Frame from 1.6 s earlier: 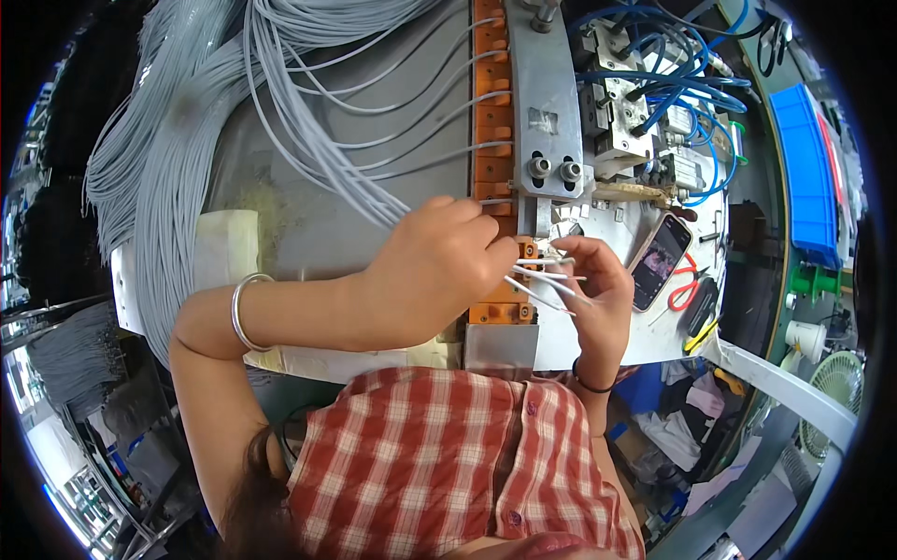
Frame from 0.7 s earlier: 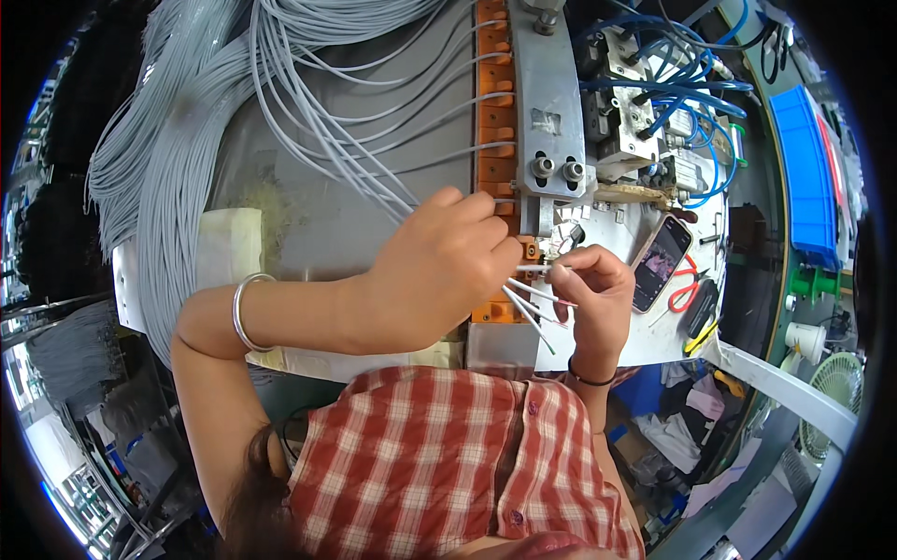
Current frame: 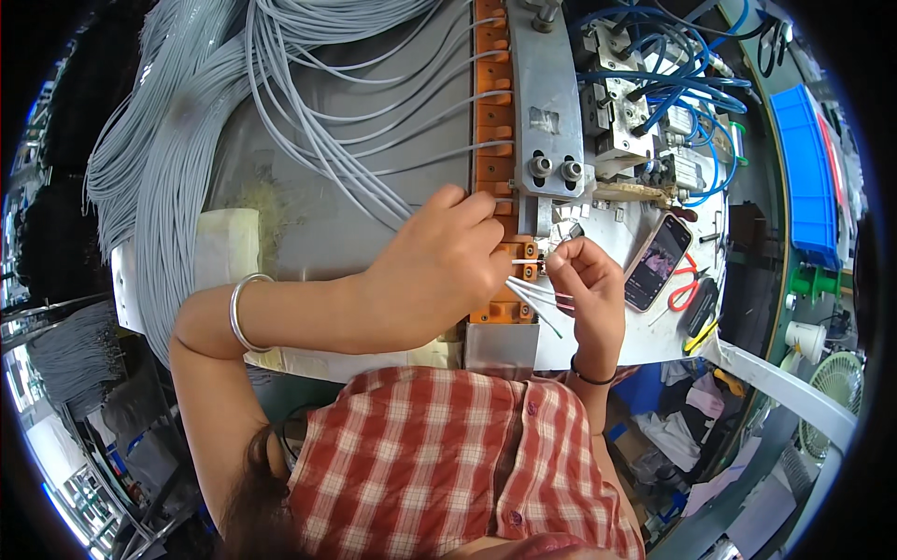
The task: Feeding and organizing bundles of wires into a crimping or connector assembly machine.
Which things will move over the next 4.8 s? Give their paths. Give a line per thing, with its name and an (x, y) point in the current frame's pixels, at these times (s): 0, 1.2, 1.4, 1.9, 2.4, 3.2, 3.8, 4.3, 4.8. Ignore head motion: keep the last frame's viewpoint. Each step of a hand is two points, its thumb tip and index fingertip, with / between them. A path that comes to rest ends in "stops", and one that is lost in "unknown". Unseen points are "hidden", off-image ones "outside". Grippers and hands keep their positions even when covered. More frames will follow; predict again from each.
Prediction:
small bunch of grey cables: (341, 165) (333, 162) (332, 159) (330, 159) (329, 162) (322, 162) stops
right hand: (553, 252)/(553, 263) (554, 267)/(553, 251) (551, 273)/(550, 265) (556, 270)/(559, 265) (554, 254)/(556, 257) (556, 269)/(557, 261) (552, 256)/(554, 258) (553, 255)/(555, 264) (550, 273)/(555, 259)

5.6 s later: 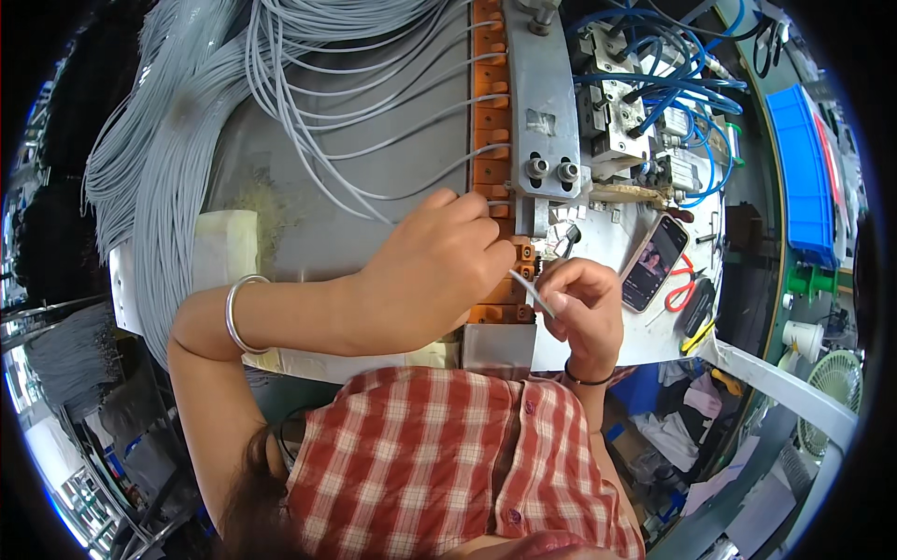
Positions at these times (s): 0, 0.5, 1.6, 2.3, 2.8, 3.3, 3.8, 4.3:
small bunch of grey cables: (314, 157) (311, 158) (265, 133) stops
thick bundle of grey cables with connectors: (339, 17) (339, 17) (339, 17) outside outside hidden (169, 106) (174, 105)
left hand: (471, 273)/(478, 270) (471, 273)/(486, 267) (443, 198)/(448, 182) outside outside unknown
right hand: (549, 291)/(547, 286) (548, 254)/(551, 261) unknown

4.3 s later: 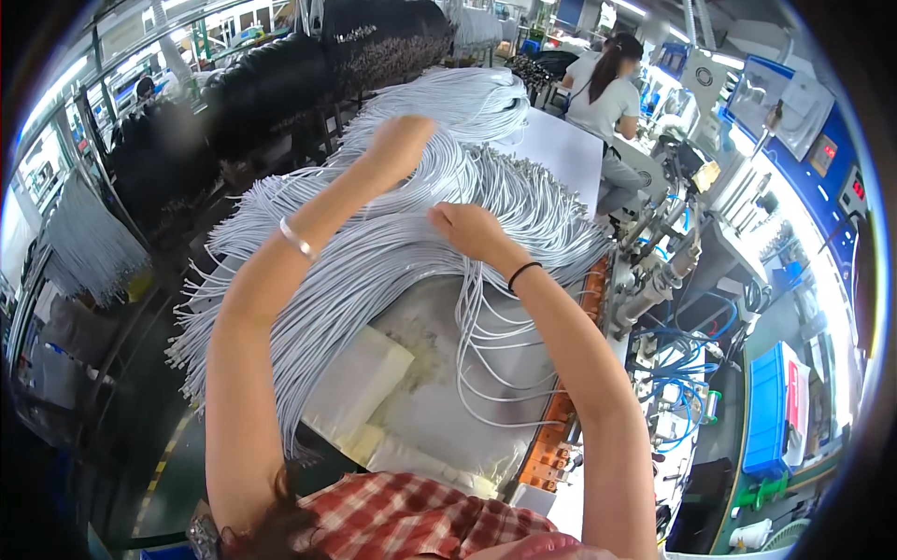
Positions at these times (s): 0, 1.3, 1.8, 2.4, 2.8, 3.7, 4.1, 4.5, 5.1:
thick bundle of grey cables with connectors: (392, 231) (293, 199) stops
thick bundle of grey cables: (413, 140) (329, 67) (339, 132) (233, 174) (442, 278) (435, 275) (434, 281) (427, 294) (399, 275)
left hand: (424, 140)/(424, 138) outside unknown
right hand: (431, 215)/(444, 222) (461, 206)/(468, 173) unknown

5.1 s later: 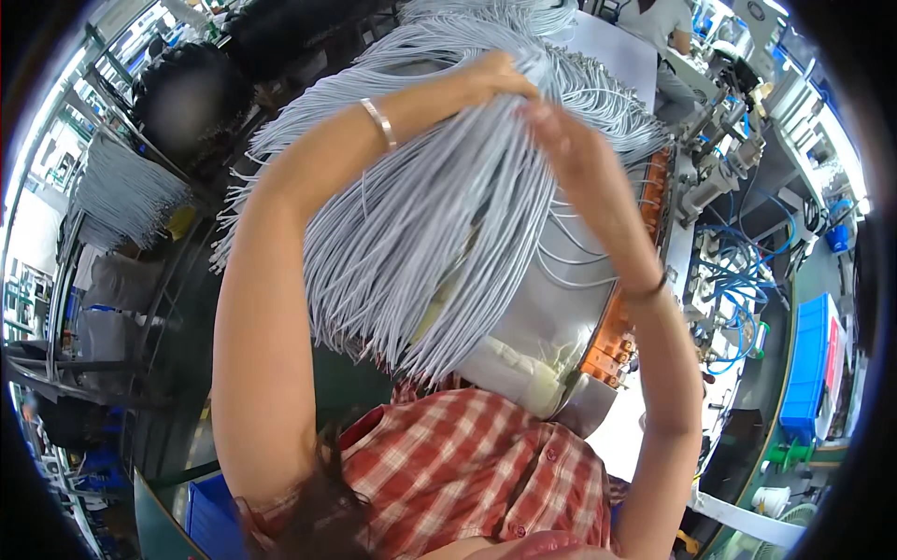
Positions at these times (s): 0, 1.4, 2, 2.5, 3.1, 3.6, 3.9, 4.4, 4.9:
thick bundle of grey cables: (469, 154) (478, 161) (487, 136) stops
handful of grey cables with stripped ends: hidden (520, 233) (577, 254) (586, 247) (573, 257) (575, 258) (582, 260) (576, 266) (572, 268)
left hand: (532, 104)/(528, 89) (575, 113)/(578, 91) (580, 295)/(586, 287) (610, 322)/(630, 321) (595, 340)/(606, 334) (595, 341)/(602, 337) (598, 341)/(608, 337) (596, 348)/(609, 343) (595, 350)/(603, 346)
right hand: (512, 155)/(494, 160) (526, 210)/(527, 212) (572, 392)/(571, 370) (672, 425)/(679, 412) (640, 366)/(644, 356) (636, 360)/(636, 357) (634, 367)/(632, 362) (631, 360)/(627, 366) (630, 369)/(632, 363)

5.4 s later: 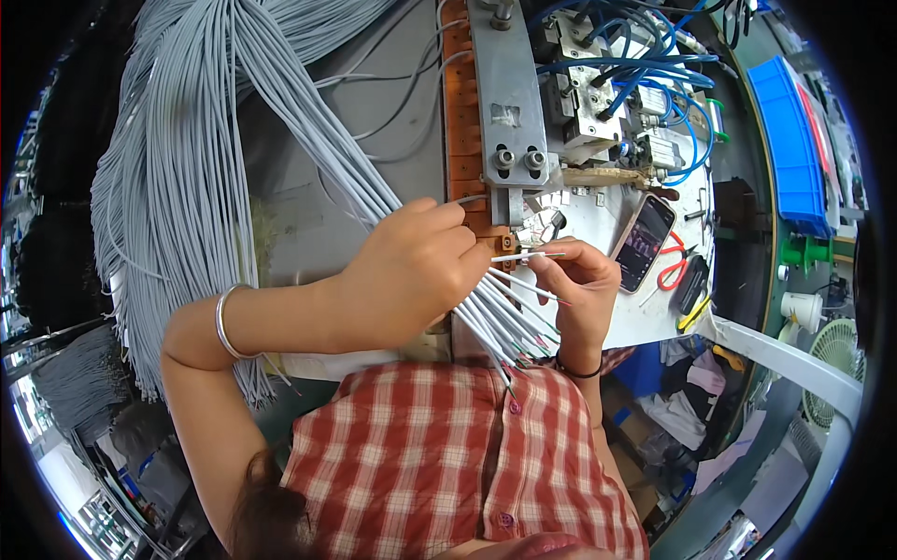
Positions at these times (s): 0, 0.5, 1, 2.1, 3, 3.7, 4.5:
right hand: (536, 260)/(539, 252) (528, 278)/(527, 277) (532, 243)/(531, 252) (541, 249)/(535, 239) (534, 241)/(534, 249) (527, 248)/(528, 256) (531, 261)/(530, 256)

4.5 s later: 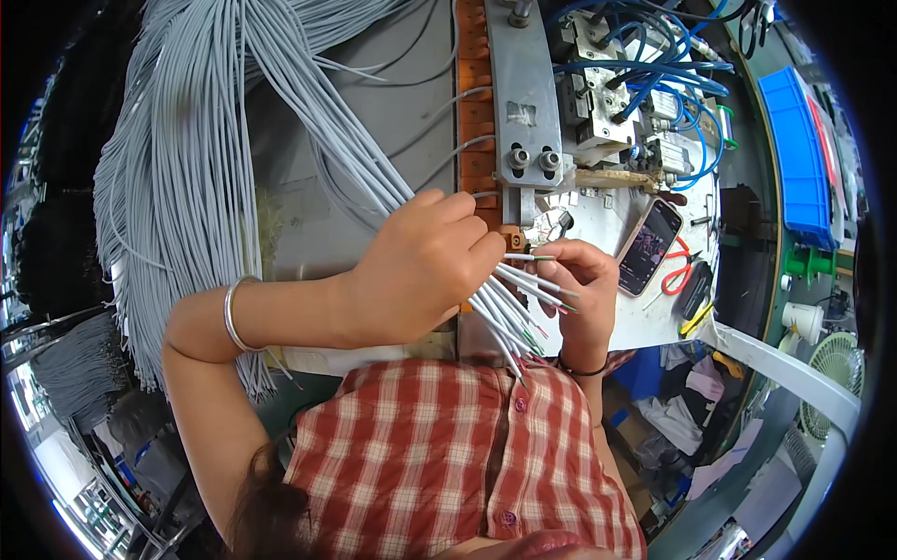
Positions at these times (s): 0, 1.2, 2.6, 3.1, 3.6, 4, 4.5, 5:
left hand: (457, 271)/(480, 259) (458, 265)/(482, 252) (452, 265)/(465, 259) (462, 267)/(491, 249) (452, 274)/(464, 266) (456, 274)/(471, 268) (457, 269)/(462, 264) (459, 265)/(466, 262)
right hand: (539, 261)/(537, 255) (542, 251)/(544, 240) (533, 246)/(535, 254) (544, 254)/(544, 245) (540, 280)/(538, 277) (539, 250)/(542, 252) (536, 244)/(539, 255) (547, 244)/(549, 256)

